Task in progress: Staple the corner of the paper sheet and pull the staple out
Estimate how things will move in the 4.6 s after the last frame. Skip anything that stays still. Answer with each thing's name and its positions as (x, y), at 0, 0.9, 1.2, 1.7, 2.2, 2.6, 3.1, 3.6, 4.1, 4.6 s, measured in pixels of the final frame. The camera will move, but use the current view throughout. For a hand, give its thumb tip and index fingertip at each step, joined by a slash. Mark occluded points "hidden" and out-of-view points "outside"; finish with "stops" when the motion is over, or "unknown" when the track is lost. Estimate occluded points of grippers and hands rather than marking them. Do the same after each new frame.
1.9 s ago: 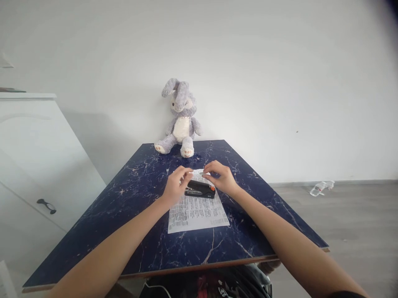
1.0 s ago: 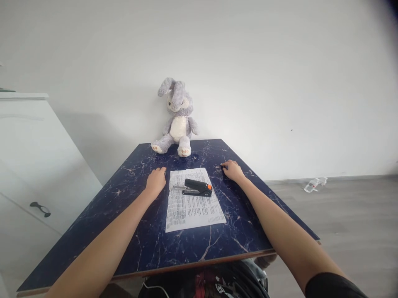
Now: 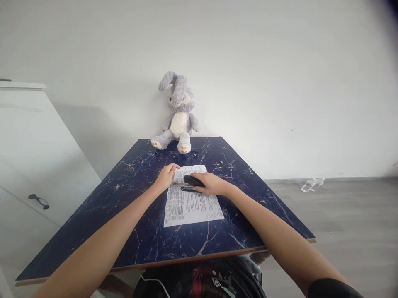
black stapler with orange button: (194, 183) (200, 179) (200, 179) (201, 181) (204, 179) (221, 176) (214, 181) (210, 183) (205, 181) (219, 180)
printed paper sheet: (192, 197) (192, 197) (192, 197) (192, 197) (192, 197) (186, 195) (183, 195) stops
left hand: (175, 165)/(180, 169) (190, 183)/(192, 181) (190, 184)/(192, 182) (185, 186)/(189, 178) (193, 184)/(194, 173) (191, 189)/(193, 178) (193, 195)/(202, 184) (192, 197)/(204, 192) (193, 197)/(205, 194) (193, 191)/(201, 189)
right hand: (194, 190)/(189, 179) (203, 184)/(197, 177) (202, 184)/(197, 177) (200, 183)/(197, 177) (204, 183)/(200, 176) (221, 181)/(214, 173) (211, 184)/(205, 178) (202, 171)/(199, 177) (200, 178)/(199, 179) (221, 185)/(220, 181)

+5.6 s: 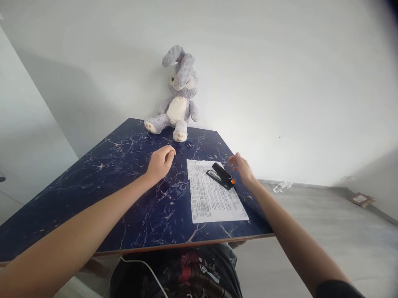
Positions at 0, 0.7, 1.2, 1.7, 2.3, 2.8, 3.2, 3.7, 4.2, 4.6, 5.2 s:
black stapler with orange button: (221, 175) (221, 175) (221, 175) (221, 175) (197, 172) (197, 174) (196, 174) (187, 161) (188, 160) (193, 171) (194, 173)
small strip of staples: hidden hidden hidden hidden hidden hidden hidden hidden (165, 160) (179, 159) (198, 158)
left hand: (173, 151)/(175, 157) (160, 143)/(164, 148) (160, 143)/(165, 149) (181, 172)/(185, 170) (182, 173)/(183, 166) (176, 158)/(179, 159) (175, 157)/(179, 160) (168, 150)/(176, 155) (167, 154)/(169, 153) (173, 151)/(174, 146) (186, 163)/(190, 154)
right hand: (227, 159)/(225, 162) (153, 161)/(148, 153) (169, 163)/(165, 156) (194, 161)/(191, 158) (197, 173)/(189, 166) (208, 181)/(192, 166) (203, 181)/(190, 168) (196, 165)/(182, 158) (196, 165)/(185, 158) (189, 172)/(186, 161) (187, 165)/(182, 162)

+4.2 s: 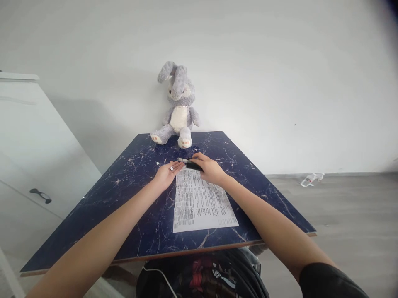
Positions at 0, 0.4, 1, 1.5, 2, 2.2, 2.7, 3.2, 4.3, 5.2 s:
black stapler with orange button: (193, 165) (198, 175) stops
small strip of staples: (172, 168) (185, 165) (204, 161) (219, 159) (218, 159) hidden hidden hidden hidden hidden
left hand: (173, 162)/(175, 160) (177, 158)/(177, 153) (189, 168)/(193, 158) (160, 170)/(162, 162) (161, 170)/(166, 169) (167, 165)/(167, 166) (175, 161)/(174, 163) (177, 161)/(179, 166) (188, 177)/(187, 178) (182, 178)/(184, 175)
right hand: (202, 169)/(190, 163) (194, 176)/(190, 166) (191, 170)/(185, 168) (221, 158)/(218, 155) (221, 158)/(219, 155) (210, 158)/(207, 156) (194, 179)/(186, 169) (194, 180)/(188, 172) (194, 180)/(191, 175) (194, 181)/(192, 176)

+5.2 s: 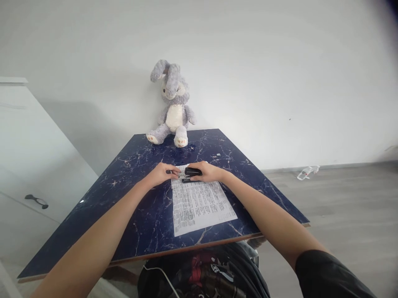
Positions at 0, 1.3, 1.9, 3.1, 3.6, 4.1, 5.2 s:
black stapler with orange button: (193, 175) (222, 173) (222, 173) (197, 168) (220, 159) (223, 163) (220, 163)
printed paper sheet: (200, 199) (200, 199) (200, 199) (198, 198) (191, 186) (191, 183) (190, 189)
left hand: (179, 177)/(181, 174) (165, 156)/(168, 156) (143, 150)/(145, 149) (177, 172)/(182, 169) (176, 164)/(175, 155) (176, 162)/(176, 157) (176, 162)/(179, 160)
right hand: (190, 180)/(189, 175) (208, 161)/(209, 155) (161, 169)/(157, 163) (194, 173)/(197, 168) (218, 151)/(216, 156) (220, 163)/(212, 161) (215, 163)/(209, 160)

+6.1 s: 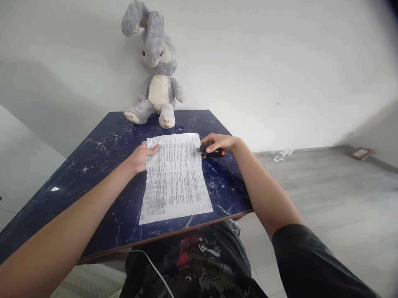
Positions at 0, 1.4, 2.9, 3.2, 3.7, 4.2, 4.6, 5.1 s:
black stapler with orange button: (211, 151) (212, 148) (214, 151) (203, 145) (188, 161) (184, 166) (183, 166) (177, 164)
printed paper sheet: (175, 176) (174, 181) (171, 184) (179, 182) (177, 186) stops
left hand: (161, 147)/(164, 143) (164, 150)/(168, 145) (167, 153)/(169, 146) (163, 155)/(159, 143) (164, 157)/(167, 153) (161, 146)/(167, 146) (157, 138)/(165, 147) (156, 137)/(164, 147)
right hand: (206, 153)/(199, 153) (207, 149)/(199, 148) (203, 147)/(204, 152) (190, 141)/(192, 145) (177, 163)/(186, 161) (194, 172)/(184, 168) (197, 171)/(183, 166) (182, 169)/(169, 164)

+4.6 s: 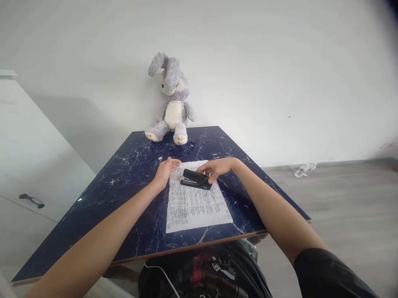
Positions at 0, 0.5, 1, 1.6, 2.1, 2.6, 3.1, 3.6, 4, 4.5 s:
black stapler with orange button: (196, 180) (190, 178) (184, 165) (193, 176) stops
small strip of staples: hidden hidden hidden hidden (195, 166) (213, 154) hidden hidden hidden hidden
left hand: (173, 154)/(180, 162) (172, 154)/(179, 162) (173, 157)/(177, 157) (168, 150)/(166, 150) (185, 163)/(179, 160) (166, 161)/(167, 156) (165, 166)/(167, 163) (171, 159)/(171, 157) (168, 162)/(171, 159) (176, 159)/(175, 160)
right hand: (209, 186)/(196, 180) (195, 183)/(183, 178) (190, 165)/(179, 163) (190, 179)/(190, 174) (184, 166)/(179, 164) (215, 154)/(212, 153) (211, 153)/(208, 150) (183, 179)/(187, 175) (183, 179)/(191, 176) (184, 179)/(192, 175)

